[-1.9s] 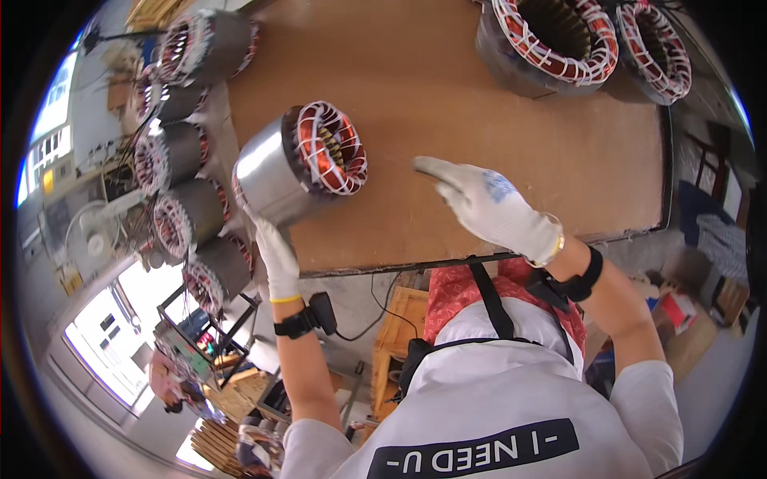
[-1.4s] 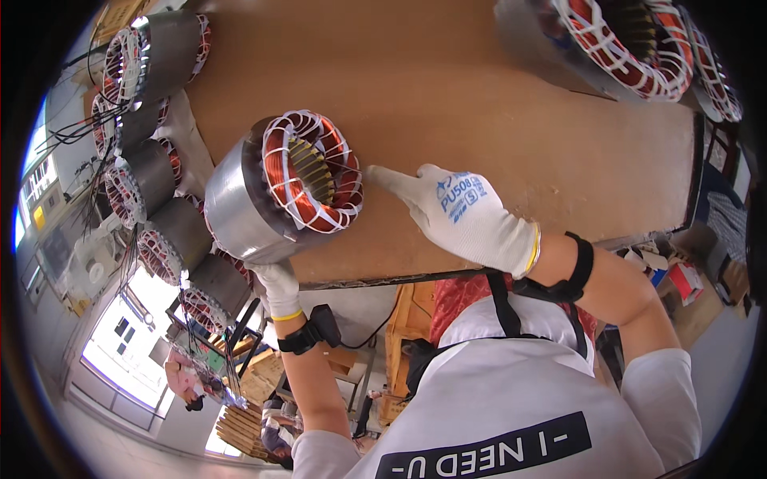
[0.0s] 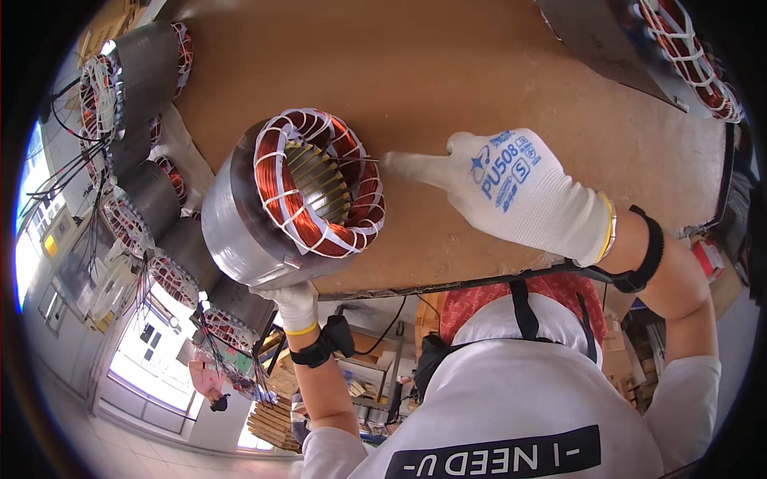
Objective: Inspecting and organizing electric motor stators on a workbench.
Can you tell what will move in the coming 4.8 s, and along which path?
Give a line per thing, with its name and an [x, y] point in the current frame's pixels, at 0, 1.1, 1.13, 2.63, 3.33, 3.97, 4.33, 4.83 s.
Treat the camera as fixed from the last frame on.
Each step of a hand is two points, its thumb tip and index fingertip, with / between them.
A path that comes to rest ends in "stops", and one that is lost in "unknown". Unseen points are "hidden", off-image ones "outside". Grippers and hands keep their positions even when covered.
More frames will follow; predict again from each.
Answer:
steel stator with copper windings: [291, 200] [298, 203] [298, 203] [282, 186] [294, 170] [293, 185] [269, 155] [239, 118]
thin knife with yellow handle: [376, 160] [364, 148] [363, 148] [367, 160] [578, 184] [654, 114] [657, 122] [659, 125]
left hand: [246, 285]/[250, 243] [278, 272]/[257, 243] [277, 264]/[258, 237] [213, 275]/[233, 236] [243, 247]/[255, 215] [207, 223]/[235, 201] [167, 182]/[204, 162] [153, 135]/[179, 124]
right hand: [456, 180]/[402, 155] [455, 143]/[380, 148] [457, 140]/[384, 145] [439, 163]/[396, 149] [600, 202]/[585, 165] [665, 147]/[667, 122] [668, 150]/[671, 126] [670, 154]/[673, 132]

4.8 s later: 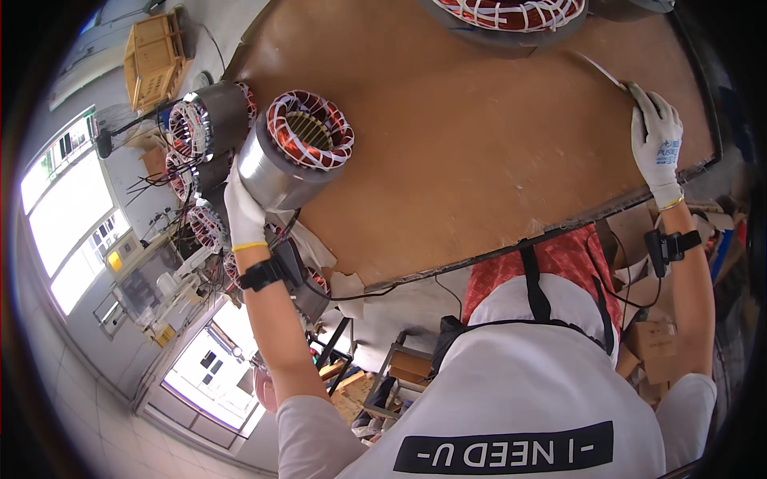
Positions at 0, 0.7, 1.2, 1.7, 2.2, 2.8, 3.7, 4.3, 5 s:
steel stator with copper windings: [295, 150] [298, 155] [347, 191] [357, 217] [378, 194] [269, 38] [263, 27] [283, 33] [283, 33]
steel stator with copper windings: [212, 120] [212, 120] [212, 120] [212, 120] [212, 120] [212, 120] [220, 86] [265, 126] [311, 146]
thin knife with yellow handle: [615, 81] [624, 73] [615, 62] [597, 63] [625, 95] stops
left hand: [232, 160]/[251, 155] [234, 172]/[256, 159] [312, 175]/[320, 175] [447, 192]/[416, 187] [380, 191]/[363, 185] [272, 38]/[267, 40] [244, 77]/[242, 72] [253, 143]/[275, 137] [290, 177]/[303, 151]
right hand: [641, 106]/[634, 83] [647, 104]/[645, 77] [639, 105]/[639, 75] [598, 107]/[590, 74] [412, 147]/[420, 112] outside [348, 20]/outside outside [294, 75]/[306, 50]

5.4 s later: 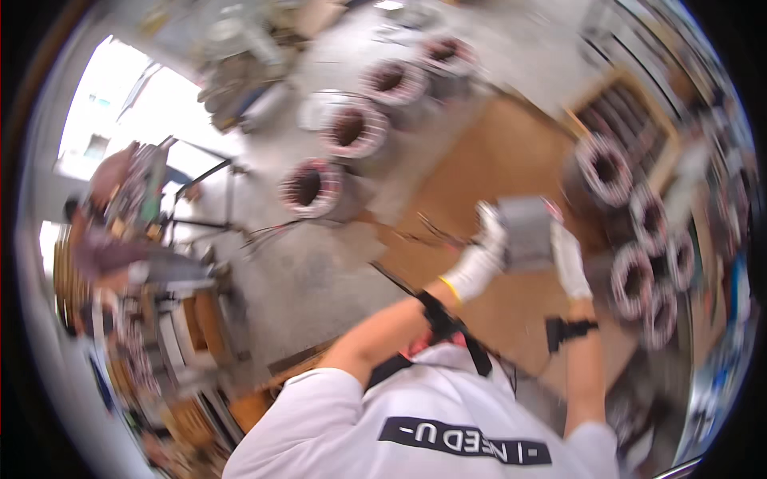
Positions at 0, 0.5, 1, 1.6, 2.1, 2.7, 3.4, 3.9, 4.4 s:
steel stator with copper windings: [523, 234] [489, 308] [486, 274] [509, 224] [467, 299] [498, 272] [523, 231] [523, 205] [531, 227]
left hand: [477, 225]/[480, 232] [466, 300]/[459, 273] [458, 222]/[463, 236] [469, 197]/[466, 185] [423, 284]/[422, 256] [488, 313]/[488, 253] [525, 250]/[528, 194] [532, 166]/[522, 146] [512, 226]/[523, 188]
right hand: [541, 219]/[533, 220] [500, 350]/[502, 333] [501, 323]/[511, 304] [521, 264]/[528, 251] [493, 341]/[502, 328] [499, 317]/[505, 293] [510, 267]/[517, 248] [512, 240]/[526, 222] [526, 259]/[532, 241]

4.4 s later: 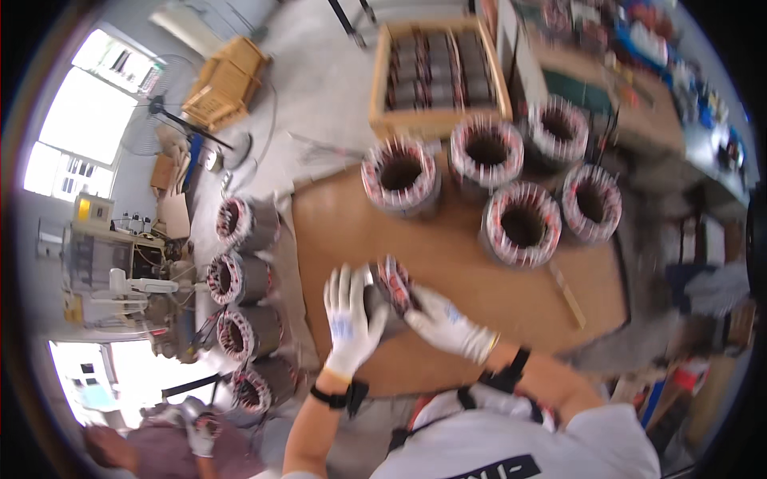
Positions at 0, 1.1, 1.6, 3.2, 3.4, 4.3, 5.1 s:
steel stator with copper windings: [381, 297] [384, 337] [389, 346] [367, 346] [359, 333] [376, 347] [360, 344]
left hand: [374, 305]/[351, 272] [345, 327]/[360, 330] [359, 368]/[370, 356] [314, 360]/[318, 349] [310, 345]/[303, 332] [333, 364]/[329, 352] [308, 358]/[313, 346]
right hand: [406, 318]/[406, 292] [439, 344]/[439, 307] [440, 312]/[431, 298] [457, 353]/[449, 341] [447, 348]/[442, 337] [436, 373]/[443, 370] [490, 308]/[499, 313]

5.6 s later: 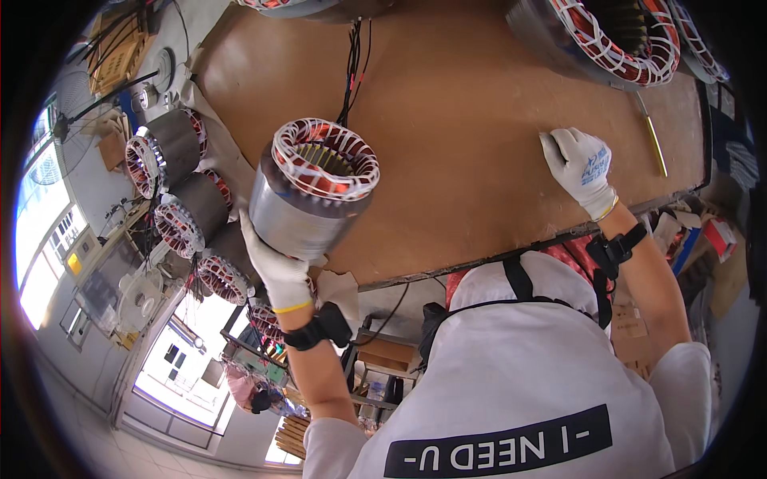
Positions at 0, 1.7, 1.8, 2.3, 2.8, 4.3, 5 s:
steel stator with copper windings: [314, 188] [412, 274] [417, 267] [491, 143] [429, 62] [448, 57] [432, 82]
steel stator with copper windings: [271, 321] [271, 321] [271, 321] [271, 321] [271, 321] [271, 321] [278, 296]
left hand: [241, 214]/[261, 194] [357, 280]/[381, 249] [353, 267]/[380, 237] [409, 56]/[449, 68] [347, 84]/[366, 68] [279, 361]/[269, 359] [273, 305]/[267, 299]
right hand: [540, 134]/[555, 144] [442, 309]/[425, 280] [449, 317]/[430, 286] [500, 201]/[467, 180] [410, 168]/[425, 107] [460, 77]/[469, 40] [276, 296]/[278, 269]

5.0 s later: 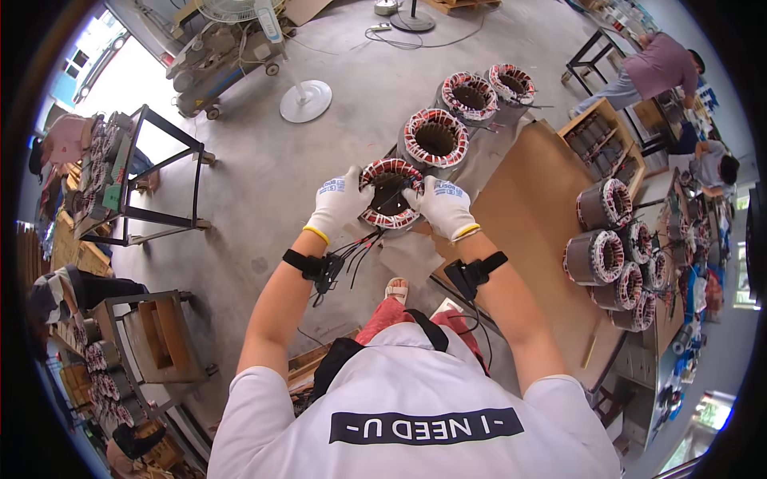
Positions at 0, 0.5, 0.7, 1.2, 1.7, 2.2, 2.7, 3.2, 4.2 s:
steel stator with copper windings: [391, 194] [418, 230] [426, 237] [423, 238] [479, 280] [481, 263] [489, 242] [484, 282] [480, 285]
left hand: [371, 188]/[357, 176] [424, 242]/[404, 229] [407, 227]/[387, 209] [390, 218]/[393, 220] [464, 264]/[460, 258] [479, 219]/[471, 232] [468, 230]/[455, 221] [459, 240]/[450, 247] [461, 250]/[446, 253]
right hand: [405, 194]/[428, 193] [439, 222]/[451, 219] [459, 232]/[463, 224] [461, 249]/[446, 251] [513, 282]/[501, 287] [491, 327]/[501, 300] [510, 284]/[508, 273] [523, 328]/[516, 309] [514, 304]/[507, 307]

